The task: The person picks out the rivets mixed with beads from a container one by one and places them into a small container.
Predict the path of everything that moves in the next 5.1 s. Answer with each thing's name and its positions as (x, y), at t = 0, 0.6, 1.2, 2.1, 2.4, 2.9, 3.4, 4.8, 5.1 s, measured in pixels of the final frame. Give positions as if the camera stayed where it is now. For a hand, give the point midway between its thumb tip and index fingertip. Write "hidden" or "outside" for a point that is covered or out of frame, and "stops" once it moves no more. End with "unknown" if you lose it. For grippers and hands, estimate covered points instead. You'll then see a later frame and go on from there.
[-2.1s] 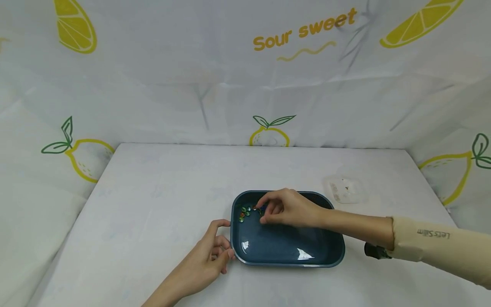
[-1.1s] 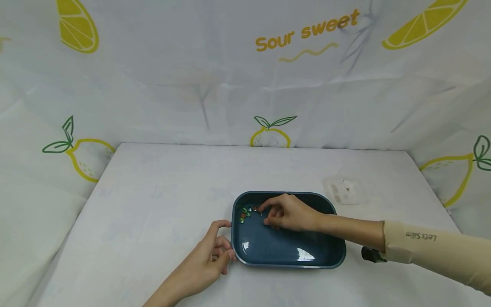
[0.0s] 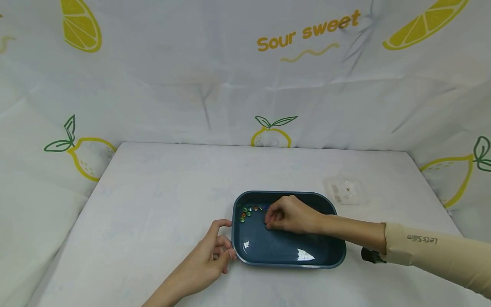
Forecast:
small metal rivet: (266, 224) (267, 225) (267, 218) (285, 201) (296, 198) (316, 190) (340, 178) (349, 177) (348, 177)
right hand: (274, 228) (274, 228) (275, 221) (293, 206) (305, 203) (327, 196) (351, 185) (359, 183) (359, 182)

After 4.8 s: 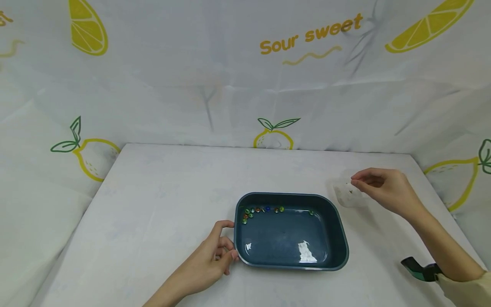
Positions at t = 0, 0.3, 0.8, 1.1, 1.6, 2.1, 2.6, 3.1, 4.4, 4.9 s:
small metal rivet: (351, 179) (351, 179) (351, 190) stops
right hand: (362, 185) (361, 185) (361, 183) (359, 181) (354, 181) (345, 182) (331, 183) (312, 188) (276, 206) (270, 215)

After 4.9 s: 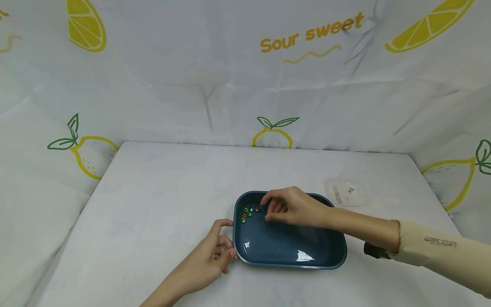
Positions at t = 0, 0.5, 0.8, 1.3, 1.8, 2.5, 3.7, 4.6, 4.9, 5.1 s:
small metal rivet: (262, 208) (262, 208) (262, 208) (267, 217) (269, 220) (269, 225) (268, 217) (276, 203) (280, 198) (284, 195)
right hand: (269, 214) (268, 216) (268, 217) (272, 222) (274, 224) (276, 227) (276, 220) (284, 207) (289, 203) (293, 200)

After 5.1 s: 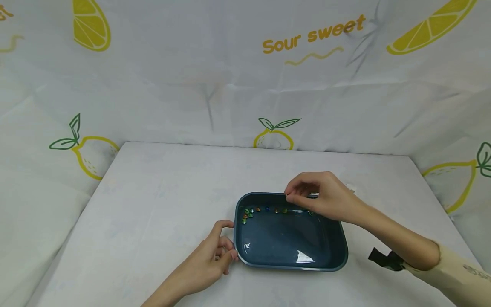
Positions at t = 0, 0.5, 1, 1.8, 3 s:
small metal rivet: (285, 196) (298, 187) (313, 181) (347, 173) (352, 180)
right hand: (295, 201) (306, 192) (323, 186) (358, 178) (362, 185)

